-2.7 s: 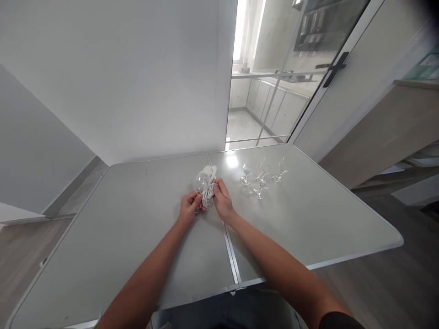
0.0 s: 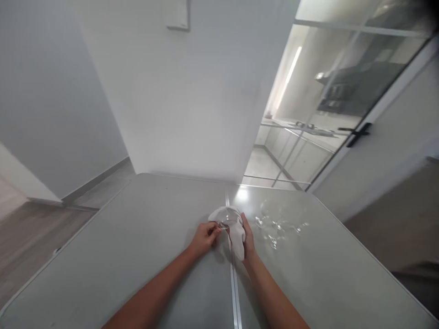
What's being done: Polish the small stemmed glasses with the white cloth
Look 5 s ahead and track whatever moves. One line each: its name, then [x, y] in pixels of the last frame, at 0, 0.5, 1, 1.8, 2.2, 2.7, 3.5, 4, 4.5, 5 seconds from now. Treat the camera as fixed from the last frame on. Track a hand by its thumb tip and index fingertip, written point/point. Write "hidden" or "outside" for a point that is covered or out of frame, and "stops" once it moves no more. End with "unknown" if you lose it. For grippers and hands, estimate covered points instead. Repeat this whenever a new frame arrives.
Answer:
white cloth: [233, 230] [219, 233] [220, 236] [213, 241] [214, 241] [221, 242] [235, 223] [220, 223] [224, 224] [220, 222]
small clear stemmed glass: [226, 222] [221, 219] [218, 220] [211, 220] [208, 220] [209, 220] [201, 217] [198, 219] [199, 221] [199, 216]
left hand: [222, 230]/[217, 241] [218, 228]/[219, 234] [215, 224]/[218, 227] [209, 220]/[213, 211] [208, 219]/[211, 212] [206, 220]/[213, 212] [200, 214]/[200, 206] [212, 219]/[206, 217] stops
right hand: [242, 215]/[232, 222] [223, 224]/[220, 223] [219, 229]/[218, 224] [214, 229]/[214, 231] [214, 230]/[216, 232] [216, 230]/[214, 236] [238, 219]/[238, 218] [223, 221]/[221, 217] [224, 222]/[221, 217] [221, 222]/[219, 221]

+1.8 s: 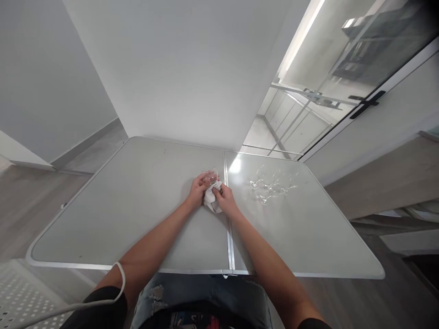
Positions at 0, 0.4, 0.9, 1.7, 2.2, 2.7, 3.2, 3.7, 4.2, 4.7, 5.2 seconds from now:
white cloth: [213, 197] [214, 197] [220, 198] [233, 183] [219, 183] [223, 183] [219, 182] [223, 190] [220, 191] [224, 193] [304, 223]
small clear stemmed glass: [211, 180] [209, 180] [210, 179] [202, 177] [199, 179] [200, 181] [200, 177] [198, 177] [205, 181] [214, 180] [322, 199]
left hand: [210, 180]/[212, 172] [209, 179]/[211, 174] [207, 179]/[212, 174] [201, 174]/[200, 168] [213, 179]/[206, 178] [213, 180]/[206, 178] [211, 179]/[204, 176] [210, 178]/[203, 177] [215, 182]/[211, 180] [221, 188]/[217, 178] [216, 180]/[217, 188]
right hand: [213, 188]/[213, 190] [214, 188]/[215, 190] [216, 188]/[214, 194] [236, 179]/[236, 179] [223, 181]/[220, 178] [223, 182]/[220, 178] [221, 182]/[218, 181] [227, 181]/[225, 187] [217, 187]/[216, 179] [217, 187]/[216, 186] [303, 199]/[300, 200]

